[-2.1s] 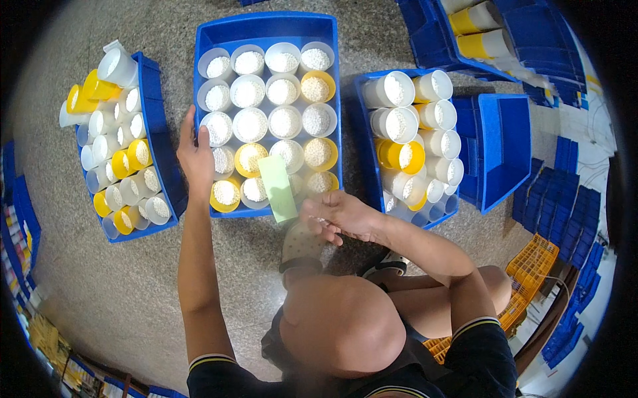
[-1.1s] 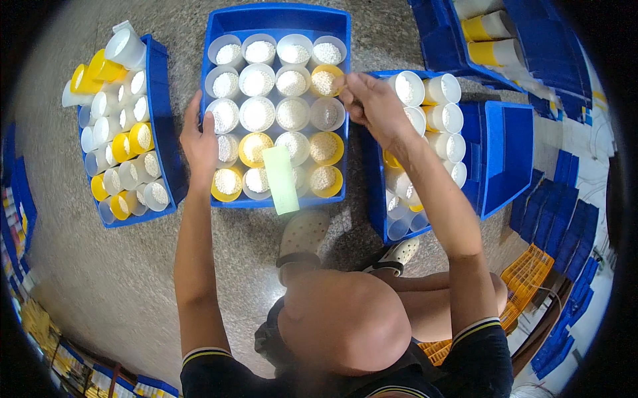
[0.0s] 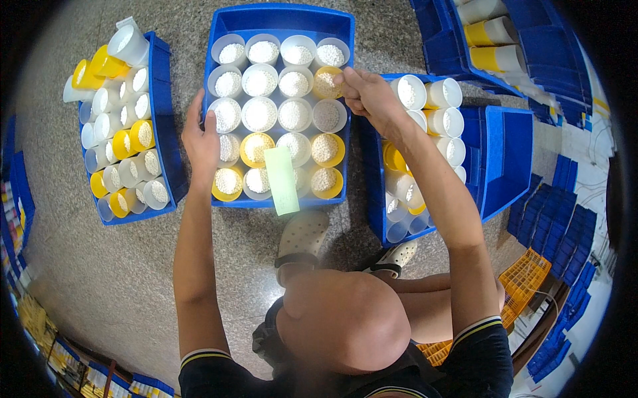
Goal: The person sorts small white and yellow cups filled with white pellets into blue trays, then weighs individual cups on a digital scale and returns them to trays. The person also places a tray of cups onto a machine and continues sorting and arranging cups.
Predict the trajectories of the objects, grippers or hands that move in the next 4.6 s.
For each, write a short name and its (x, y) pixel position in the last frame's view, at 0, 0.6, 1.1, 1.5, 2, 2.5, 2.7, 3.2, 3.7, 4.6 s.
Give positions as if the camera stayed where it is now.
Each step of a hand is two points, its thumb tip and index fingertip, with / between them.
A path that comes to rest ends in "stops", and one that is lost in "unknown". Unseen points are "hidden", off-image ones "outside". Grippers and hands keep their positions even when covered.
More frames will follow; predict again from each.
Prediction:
handful of white pellets: hidden hidden hidden (269, 162) (281, 176) (282, 174) (296, 178) (314, 186) (330, 194) (332, 198)
left hand: (210, 112)/(202, 92) (209, 111)/(199, 94) (265, 143)/(294, 127) (255, 140)/(267, 145) (267, 153)/(278, 162) (271, 149)/(280, 159) (290, 152)/(301, 153) (313, 166)/(326, 169) (327, 171)/(332, 182) (333, 173)/(337, 181)
right hand: (346, 69)/(334, 83) (337, 74)/(331, 89) (278, 185)/(268, 162) (310, 90)/(308, 85) (313, 84)/(309, 87) (306, 95)/(305, 92) (311, 153)/(312, 146) (340, 210)/(335, 199) (410, 121)/(408, 113) (409, 111)/(410, 109)

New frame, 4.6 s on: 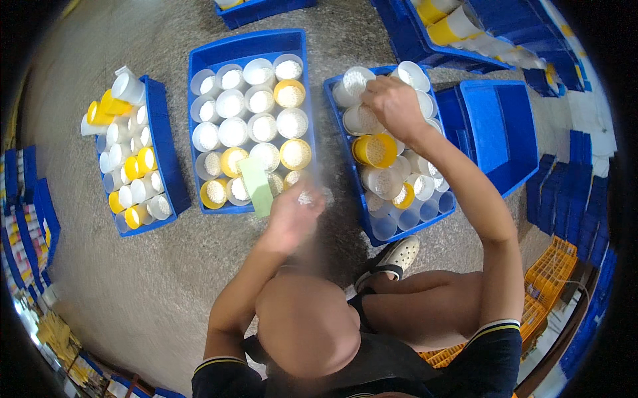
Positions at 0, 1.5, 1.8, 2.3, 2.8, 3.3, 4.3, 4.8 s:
translucent white cup of pellets: (259, 73) (259, 73) (259, 73) (259, 73) (259, 73) (259, 73) (265, 71) (262, 51)
translucent white cup of pellets: (288, 69) (288, 69) (288, 69) (288, 69) (288, 69) (288, 69) (292, 64) (289, 46)
left hand: (302, 175)/(307, 182) (198, 184)/(211, 192) stops
right hand: (371, 104)/(372, 102) (246, 88)/(222, 93) (227, 99)/(221, 107) (224, 104)/(224, 105) (241, 86)/(223, 84) (292, 74)/(277, 70) (288, 78)/(282, 75) (290, 60)/(283, 51)

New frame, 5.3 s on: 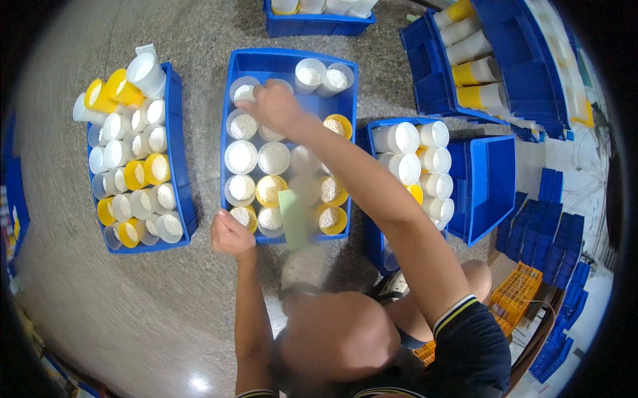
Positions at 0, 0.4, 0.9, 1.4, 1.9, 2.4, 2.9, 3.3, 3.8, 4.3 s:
translucent white cup of pellets: (244, 93) (251, 65) stops
translucent white cup of pellets: (278, 91) (282, 65) (283, 72) stops
translucent white cup of pellets: (242, 124) (242, 124) (242, 124) (242, 124) (246, 104) (248, 90) stops
translucent white cup of pellets: (272, 129) (272, 129) (272, 129) (272, 129) (279, 108) (279, 96) stops
translucent white cup of pellets: (305, 127) (306, 126) (308, 124) (308, 97) stops
yellow cup of pellets: (337, 127) (337, 127) (338, 123) (339, 111) (339, 99) stops
light green paper slip: (294, 218) (294, 218) (294, 218) (294, 218) (294, 218) (294, 218) (294, 218) (293, 232) (284, 216) (276, 214)
right hand: (235, 108)/(258, 97) (251, 86)/(264, 71) (308, 134)/(319, 133) (302, 110)/(309, 96) (242, 129)/(260, 115) (257, 112)/(263, 99) (246, 175)/(243, 171) (284, 214)/(284, 192) (281, 253)/(274, 223) (289, 246)/(269, 225)

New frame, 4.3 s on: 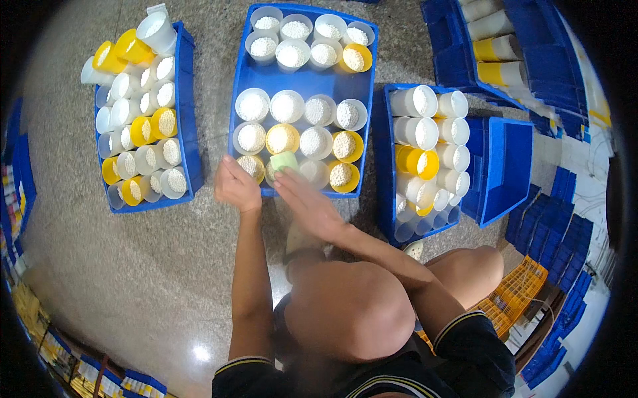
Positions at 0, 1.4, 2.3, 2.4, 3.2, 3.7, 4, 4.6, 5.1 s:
translucent white cup of pellets: (330, 29) (330, 29) (330, 29) (330, 29) (330, 29) (330, 29) (330, 29) (328, 33) (182, 35)
translucent white cup of pellets: (359, 36) (359, 36) (359, 36) (359, 36) (359, 36) (359, 36) (359, 36) (359, 38) (212, 47)
translucent white cup of pellets: (262, 47) (262, 47) (262, 47) (262, 47) (256, 68) stops
translucent white cup of pellets: (292, 55) (292, 55) (292, 55) (292, 55) (287, 73) stops
translucent white cup of pellets: (325, 54) (325, 54) (325, 54) (325, 54) (325, 54) (325, 56) (322, 79) stops
yellow cup of pellets: (355, 59) (355, 59) (355, 59) (355, 59) (355, 59) (357, 58) (354, 82) stops
light green paper slip: (285, 171) (301, 162) stops
left hand: (226, 155)/(236, 167) (225, 160)/(234, 174) (226, 159)/(236, 175) (225, 159)/(236, 175) (225, 159)/(235, 173) (225, 157)/(235, 173) (225, 158)/(234, 171) (233, 157)/(242, 169) (244, 155)/(249, 169)
right hand: (297, 207)/(277, 182) (303, 41)/(302, 33) (335, 60)/(335, 53) (336, 69)/(335, 62) (270, 85)/(270, 82) (339, 68)/(337, 69) (337, 97)/(336, 96) (346, 44)/(345, 41) (214, 35)/(210, 27)

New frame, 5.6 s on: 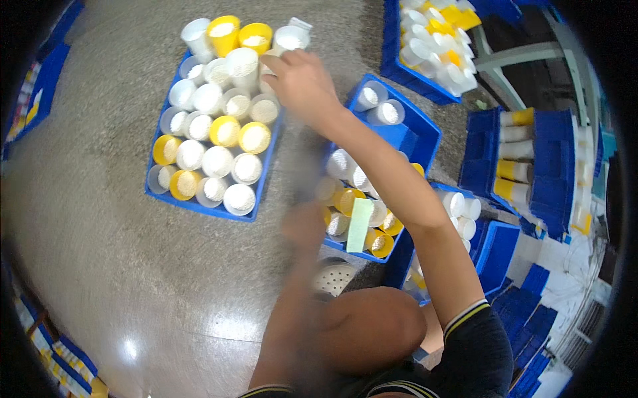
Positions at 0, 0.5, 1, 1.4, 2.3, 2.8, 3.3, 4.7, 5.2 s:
translucent white cup of pellets: (371, 97) (372, 94) (232, 66) (199, 59) (187, 61) stops
translucent white cup of pellets: (387, 113) (382, 112) (260, 89) (222, 71) (216, 64) stops
light green paper slip: (359, 225) (359, 225) (359, 225) (359, 225) (362, 222) (362, 221) (361, 222) (353, 207) (333, 212)
left hand: (315, 203)/(312, 211) (319, 196)/(315, 209) (327, 196)/(322, 208) (331, 194)/(325, 208) (314, 194)/(311, 205) (310, 191)/(307, 201) (306, 191)/(303, 204) (305, 190)/(299, 199) (304, 188)/(299, 200)
right hand: (274, 82)/(274, 69) (376, 107)/(380, 104) (267, 70)/(270, 54) (207, 62)/(213, 56) (368, 202)/(365, 194) (366, 219)/(365, 212) (378, 224)/(383, 211) (353, 229)/(360, 214) (337, 231)/(346, 215)

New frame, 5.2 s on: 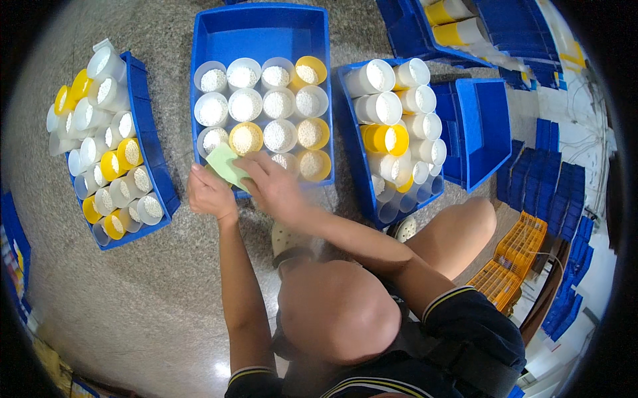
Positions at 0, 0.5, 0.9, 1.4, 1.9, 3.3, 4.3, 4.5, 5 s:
light green paper slip: (231, 168) (232, 207) (213, 173) (231, 175) (231, 175) (224, 184) (221, 170) stops
left hand: (195, 163)/(205, 174) (165, 195)/(185, 208) (181, 208)/(196, 228) (191, 203)/(205, 227) (197, 200)/(210, 224) (217, 191)/(231, 213) (209, 182)/(224, 204) (209, 180)/(222, 202) (172, 185)/(195, 203)
right hand: (246, 185)/(240, 165) (248, 228)/(237, 215) (224, 199)/(216, 176) (287, 168)/(279, 146) (258, 171)/(263, 148) (286, 195)/(292, 172) (281, 143)/(275, 138) (286, 146)/(279, 140) (283, 106)/(279, 103)

